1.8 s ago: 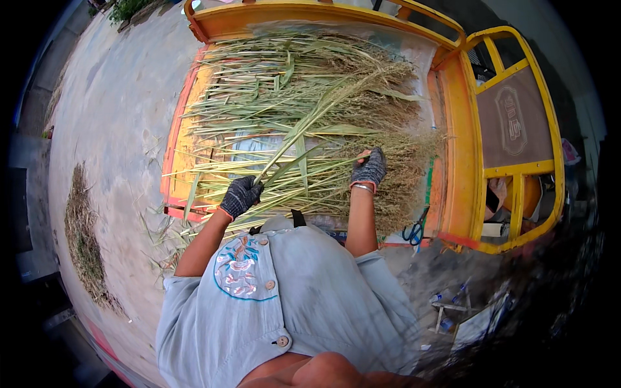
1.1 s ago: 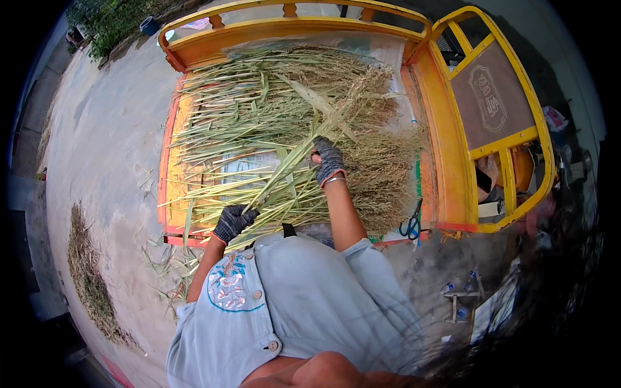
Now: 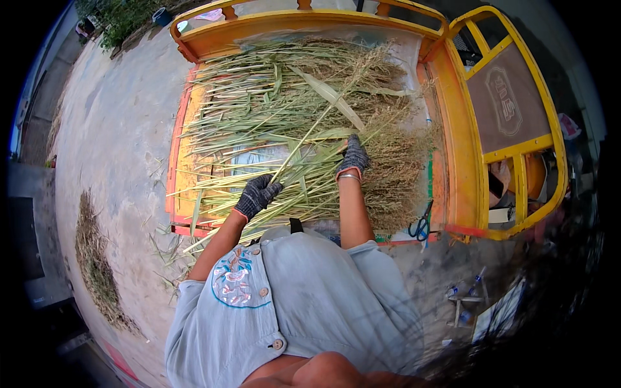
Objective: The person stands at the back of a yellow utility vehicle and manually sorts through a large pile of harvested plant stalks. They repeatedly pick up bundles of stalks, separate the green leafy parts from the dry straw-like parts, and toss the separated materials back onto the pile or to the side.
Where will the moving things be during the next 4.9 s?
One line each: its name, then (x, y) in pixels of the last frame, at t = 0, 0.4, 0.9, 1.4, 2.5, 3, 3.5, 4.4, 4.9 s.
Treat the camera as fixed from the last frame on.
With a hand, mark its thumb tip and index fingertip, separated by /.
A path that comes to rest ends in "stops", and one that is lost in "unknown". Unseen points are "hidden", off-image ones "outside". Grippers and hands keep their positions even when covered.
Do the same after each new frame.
bunch of sorghum stalks: (310, 160) (317, 166) (289, 188) (291, 158) (310, 179) (309, 180) (320, 179) (335, 182) (330, 183)
left hand: (278, 186)/(278, 186) (287, 180)/(282, 180) (214, 214)/(210, 215) (258, 181)/(255, 172) (259, 191)/(254, 195) (273, 203)/(272, 204) (285, 213)/(286, 216) (302, 225)/(303, 229) (289, 223)/(290, 228)
right hand: (350, 137)/(345, 145) (357, 140)/(347, 146) (396, 165)/(385, 161) (318, 134)/(314, 133) (373, 140)/(366, 140) (360, 135)/(353, 134) (376, 131)/(371, 133) (390, 128)/(385, 134) (386, 137)/(381, 144)

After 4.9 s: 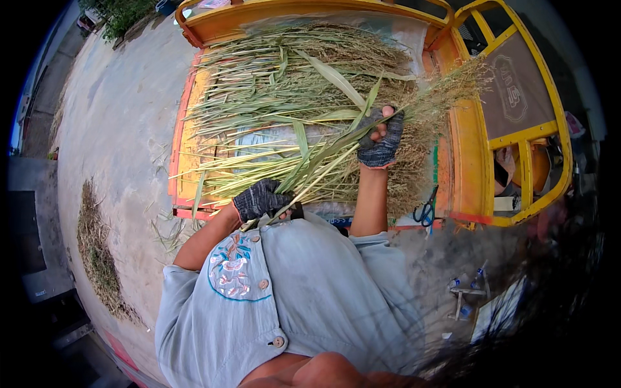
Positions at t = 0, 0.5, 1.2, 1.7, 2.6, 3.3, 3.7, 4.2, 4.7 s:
bunch of sorghum stalks: (335, 157) (309, 158) (306, 174) hidden hidden hidden hidden hidden hidden
yellow-stemmed sorghum stalk: hidden hidden hidden (326, 119) (326, 119) (326, 119) (321, 124) (317, 111) (309, 114)
broad green sorghum leaf: hidden hidden (340, 116) (340, 116) (340, 116) (340, 116) (340, 116) (350, 114) (336, 95)
left hand: (293, 199)/(293, 204) (256, 191)/(254, 200) (170, 246)/(168, 253) (287, 127)/(284, 116) (296, 142)/(296, 140) (304, 139)/(306, 138) (252, 139)/(252, 140) (243, 138)/(239, 122) (295, 118)/(290, 118)
right hand: (392, 112)/(387, 119) (393, 111)/(387, 112) (348, 157)/(343, 159) (330, 181)/(329, 188) (341, 130)/(337, 135) (353, 133)/(348, 133) (345, 129)/(340, 131) (346, 121)/(342, 123) (339, 106)/(336, 108)

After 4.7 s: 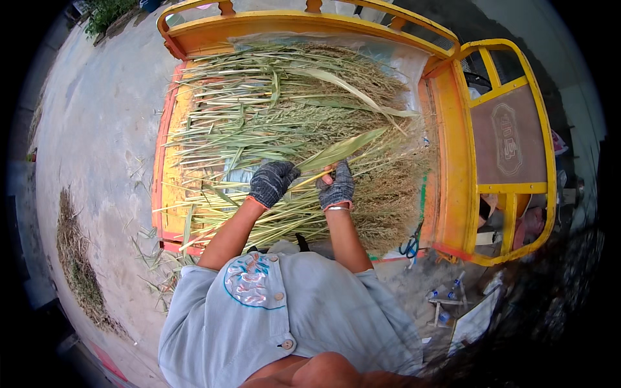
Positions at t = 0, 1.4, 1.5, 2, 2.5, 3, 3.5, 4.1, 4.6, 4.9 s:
yellow-stemmed sorghum stalk: (315, 177) (305, 227) (306, 229) (306, 229) (290, 215) (319, 202) (297, 215) (336, 220) (323, 219) (329, 225)
broad green sorghum leaf: (342, 149) (300, 180) (303, 186) (287, 174) (285, 179) (154, 263) hidden hidden hidden hidden
narrow green sorghum leaf: hidden hidden hidden hidden hidden hidden hidden (290, 183) (290, 183) (265, 194)
left hand: (298, 176)/(291, 173) (276, 245)/(281, 245) (275, 244)/(280, 244) (276, 247)/(281, 245) (257, 239)/(258, 237) (158, 293)/(154, 295) (251, 232)/(244, 216) (184, 242)/(181, 240) (254, 221)/(242, 208) (262, 228)/(255, 221)
right hand: (342, 159)/(339, 161) (331, 192)/(323, 198) (330, 197)/(322, 203) (328, 193)/(323, 202) (313, 178)/(312, 188) (376, 167)/(374, 172) (331, 172)/(328, 180) (412, 176)/(409, 182) (389, 167)/(386, 174) (392, 176)/(391, 183)

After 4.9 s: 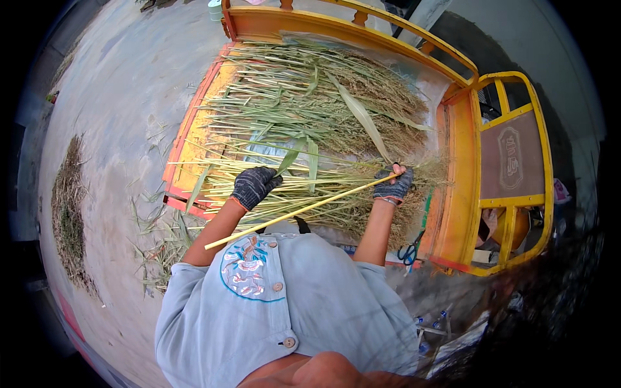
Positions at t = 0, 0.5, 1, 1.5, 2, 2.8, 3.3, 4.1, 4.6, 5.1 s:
yellow-stemmed sorghum stalk: (344, 194) (332, 194) (347, 177) (310, 187) (316, 175) (314, 171) (329, 161) hidden hidden hidden
narrow green sorghum leaf: (289, 160) (285, 166) (145, 183) hidden hidden hidden hidden hidden hidden hidden
bunch of leafy sorghum stalks: hidden hidden hidden hidden hidden hidden hidden (296, 126) (302, 122) (301, 100)
left hand: (282, 182)/(276, 177) (271, 192)/(267, 186) (158, 210)/(154, 209) (176, 200)/(172, 202) (262, 187)/(261, 177) (232, 198)/(227, 198) (135, 230)/(125, 222) (277, 146)/(277, 143) (283, 127)/(283, 128) (293, 111)/(289, 114)
right hand: (406, 166)/(405, 170) (392, 160)/(389, 162) (405, 179)/(402, 178) (345, 186)/(341, 187) (354, 182)/(349, 182) (364, 173)/(354, 174) (376, 179)/(372, 179) (339, 213)/(334, 218) (336, 222)/(335, 226) (320, 202)/(320, 203)

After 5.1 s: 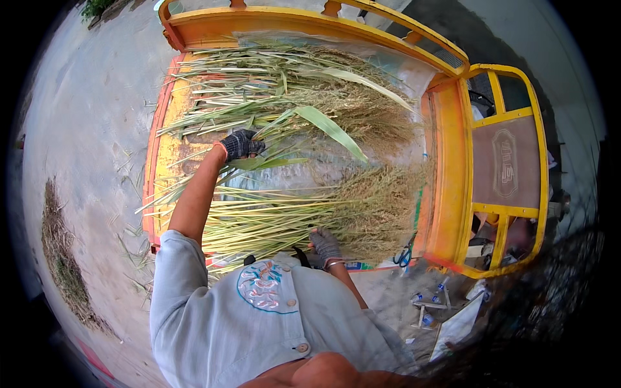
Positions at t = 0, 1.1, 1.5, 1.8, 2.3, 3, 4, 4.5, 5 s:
bunch of leafy sorghum stalks: (272, 134) (276, 194) (282, 202) (278, 201) (279, 201) (257, 203) (305, 200) (282, 185) (247, 183)
small bunch of sorghum stalks: hidden hidden hidden hidden hidden (316, 245) (306, 224) (320, 215) (324, 221)
left hand: (263, 145)/(260, 147) (269, 226)/(272, 223) (276, 235)/(278, 231) (274, 225)/(276, 229) (283, 235)/(277, 234) (265, 230)/(260, 226) (300, 229)/(300, 221) (274, 222)/(272, 219) (255, 216)/(245, 210)
right hand: (310, 232)/(311, 232) (311, 189)/(305, 191) (316, 189)/(308, 191) (312, 194)/(309, 195) (324, 196)/(320, 193) (351, 212)/(343, 206) (337, 185)/(337, 182) (372, 186)/(369, 186) (381, 188)/(379, 186)

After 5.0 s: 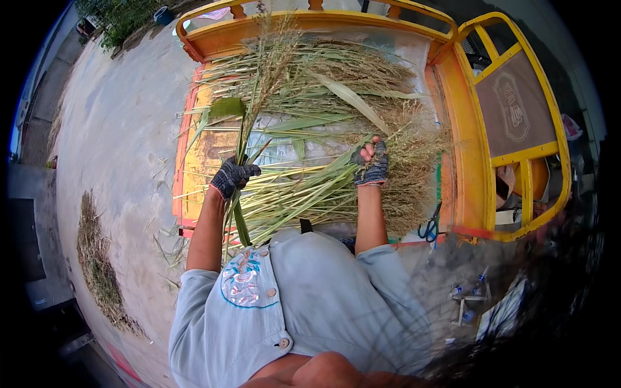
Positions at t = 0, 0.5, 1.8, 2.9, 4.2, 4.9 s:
bunch of leafy sorghum stalks: (245, 131) (315, 152) (329, 161) (238, 148) (230, 144) (300, 187)
left hand: (258, 168)/(252, 166) (308, 183)/(301, 187) (308, 189)/(311, 184) (255, 181)/(258, 186) (243, 184)/(242, 178) (276, 212)/(277, 206)
right hand: (382, 142)/(378, 139) (381, 143)/(368, 135) (378, 154)/(364, 151) (396, 148)/(385, 142) (392, 152)/(381, 158) (388, 147)/(377, 145)

